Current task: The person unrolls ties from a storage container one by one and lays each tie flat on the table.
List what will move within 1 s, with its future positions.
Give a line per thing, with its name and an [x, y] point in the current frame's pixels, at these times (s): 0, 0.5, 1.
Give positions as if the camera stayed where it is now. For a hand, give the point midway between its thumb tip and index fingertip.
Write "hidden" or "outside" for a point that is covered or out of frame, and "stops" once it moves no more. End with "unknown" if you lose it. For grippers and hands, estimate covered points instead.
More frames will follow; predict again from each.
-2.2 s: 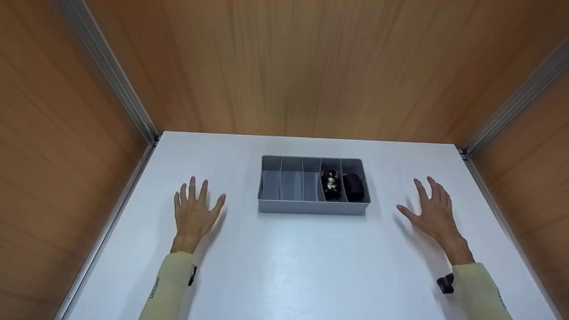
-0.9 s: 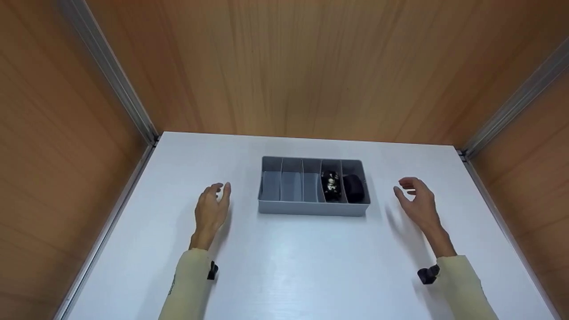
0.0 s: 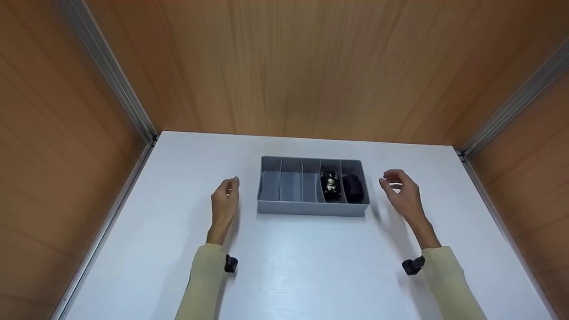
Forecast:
left hand: [233, 180] [239, 181] [244, 180]
right hand: [379, 177] [370, 174] [360, 174]

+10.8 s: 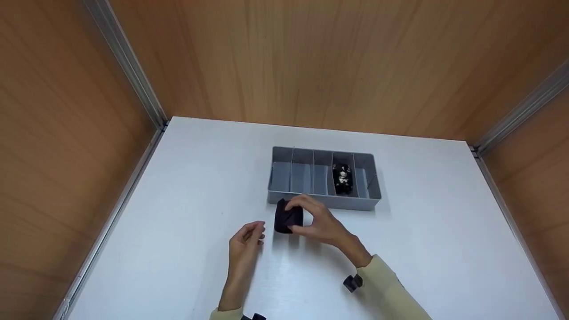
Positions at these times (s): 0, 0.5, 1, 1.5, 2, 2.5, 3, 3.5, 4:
dark navy tie: [287, 217] [278, 220] [267, 221] [259, 221] [248, 225] [240, 227] stops
left hand: [258, 224] [258, 224] [252, 224] [245, 224] [235, 225] [227, 225] [219, 225] [217, 226] [223, 224]
right hand: [283, 219] [272, 222] [260, 223] [250, 223] [238, 225] [230, 227] stops

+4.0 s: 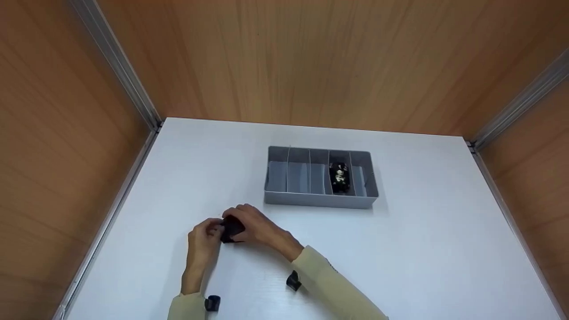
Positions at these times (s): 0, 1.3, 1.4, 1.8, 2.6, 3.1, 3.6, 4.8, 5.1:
dark navy tie: [232, 228] [244, 228] [244, 228] [248, 228] [252, 227] [254, 227] [257, 228] [264, 228] [265, 228]
left hand: [220, 226] [223, 228] [222, 229] [222, 228] [237, 223] stops
right hand: [223, 228] [241, 227] [242, 228] [250, 226] [255, 225] [259, 225] [263, 226] [277, 225] [280, 225]

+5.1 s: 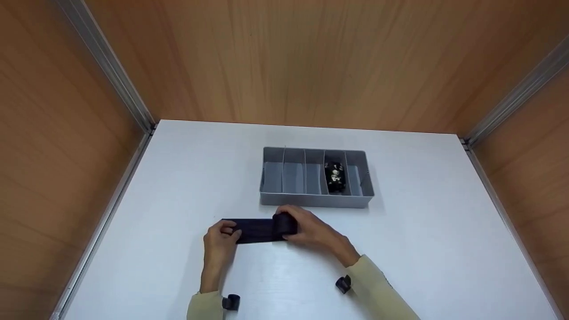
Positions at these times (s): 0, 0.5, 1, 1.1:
right hand: [276, 227] [283, 226] [289, 226] [290, 227]

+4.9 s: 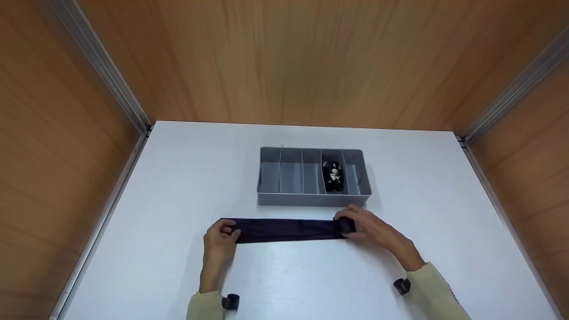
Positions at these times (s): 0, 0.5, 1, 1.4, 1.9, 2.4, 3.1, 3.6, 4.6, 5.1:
dark navy tie: [289, 229] [292, 229] [294, 229] [297, 229] [299, 229] [304, 230] [308, 230] [310, 229] [315, 229] [318, 229]
right hand: [336, 229] [341, 228] [347, 227] [353, 228] [358, 228] [365, 228] [374, 228] [380, 229] [391, 230] [394, 231]

